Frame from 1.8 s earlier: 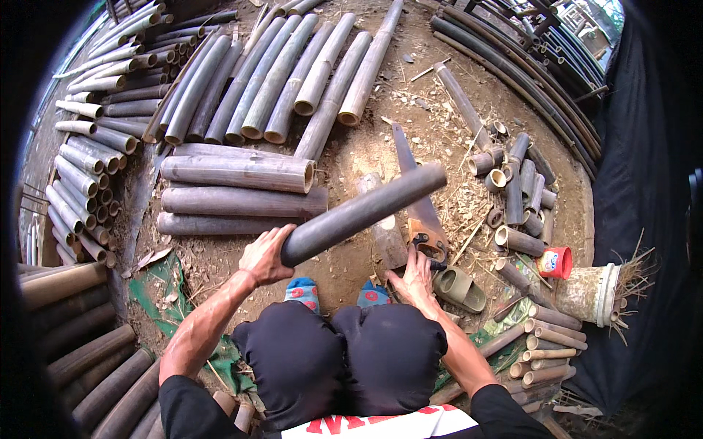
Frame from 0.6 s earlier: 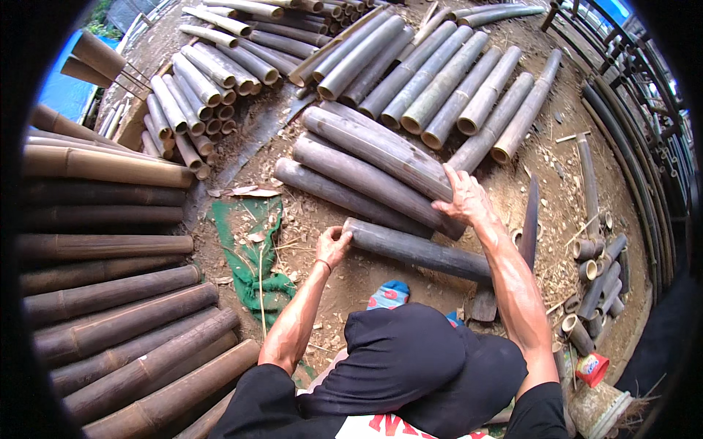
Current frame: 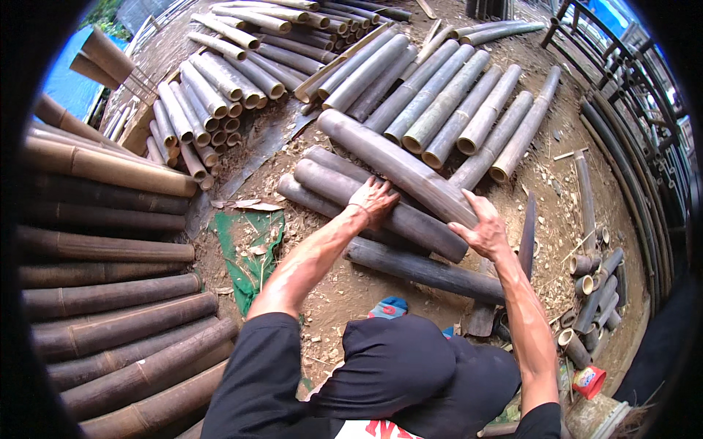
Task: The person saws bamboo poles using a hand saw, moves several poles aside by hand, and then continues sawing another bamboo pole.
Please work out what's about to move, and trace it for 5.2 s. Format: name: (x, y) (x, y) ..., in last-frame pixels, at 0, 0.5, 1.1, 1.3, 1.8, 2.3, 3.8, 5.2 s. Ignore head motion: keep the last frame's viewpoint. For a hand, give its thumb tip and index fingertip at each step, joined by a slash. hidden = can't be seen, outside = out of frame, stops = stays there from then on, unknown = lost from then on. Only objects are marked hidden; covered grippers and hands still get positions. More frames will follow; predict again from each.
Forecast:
dark gray bamboo pole: (426, 271) (426, 271) hidden hidden hidden hidden (456, 278) (439, 278)
light gray-brown bamboo pole: (398, 165) (387, 204) stops
purplish-brown bamboo pole: (380, 210) (366, 285) (436, 272) (430, 268) (408, 252) (401, 246) (388, 171) (388, 171)
hand saw with wooden handle: (527, 241) (527, 241) (527, 241) (527, 241) (520, 272) (503, 413) (558, 355) (522, 334)
left hand: (381, 215)/(396, 196) (388, 296)/(397, 266) (351, 224)/(340, 231) (336, 219)/(324, 231) (332, 209)/(317, 220) (328, 211)/(311, 218) (464, 286)/(484, 254) (502, 293)/(490, 271)
right hand: (453, 226)/(468, 191) (447, 325)/(444, 281) (484, 306)/(487, 271) (485, 297)/(499, 272) (499, 328)/(510, 305) (477, 434)/(498, 421) (521, 427)/(540, 412) (503, 403)/(523, 384)

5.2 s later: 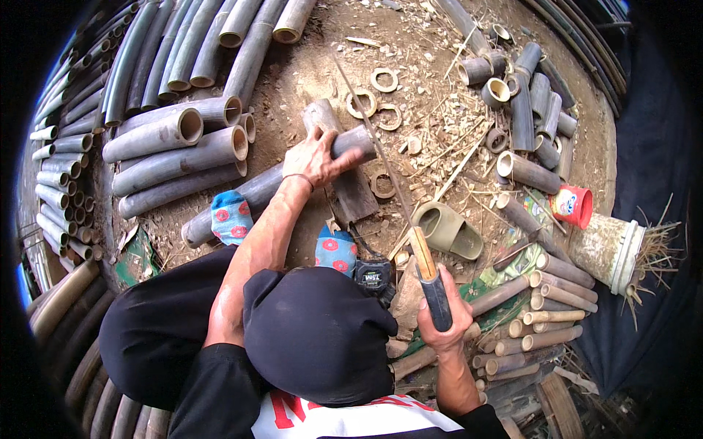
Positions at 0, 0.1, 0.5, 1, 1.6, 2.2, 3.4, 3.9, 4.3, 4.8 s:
hand saw with wooden handle: (398, 198) (392, 201) (399, 252) (387, 237) (358, 149) (390, 267) (357, 147) (361, 163) (363, 151) (364, 161)
left hand: (355, 155)/(331, 138) (353, 145)/(328, 138) (354, 146)/(329, 140) (350, 149)/(329, 143) (343, 169)/(334, 139) (337, 172)/(330, 140) (341, 167)/(336, 139) (338, 172)/(334, 139) stops
right hand: (425, 304)/(442, 267) (419, 306)/(435, 269) (420, 335)/(431, 302) (403, 321)/(420, 290) (384, 252)/(399, 217) (408, 357)/(423, 326) (386, 247)/(402, 209) (390, 265)/(406, 225) (386, 245)/(401, 205) (390, 257)/(404, 221)

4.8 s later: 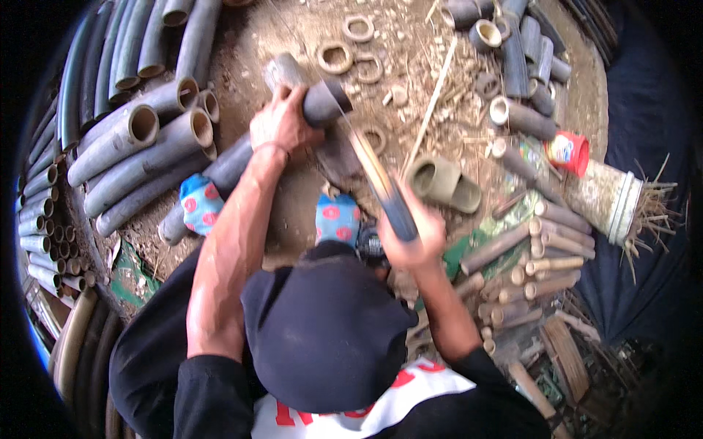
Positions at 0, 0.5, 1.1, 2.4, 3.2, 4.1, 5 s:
dark gray bamboo pole: (243, 157) (239, 160) (246, 154) (243, 148) (237, 151) (241, 148) (257, 140)
hand saw with wooden handle: (347, 121) (385, 206) (370, 160) (371, 156) (392, 201) (382, 195) (348, 118)
left hand: (316, 135)/(307, 96) (315, 133)/(306, 90) (314, 132)/(303, 91) (309, 127)/(300, 84) (308, 130)/(296, 84) stops
right hand: (389, 225)/(401, 184) (418, 286)/(428, 248) (401, 259)/(414, 218) (407, 244)/(416, 205) (440, 300)/(448, 268) (431, 285)/(439, 252) (382, 204)/(389, 169)

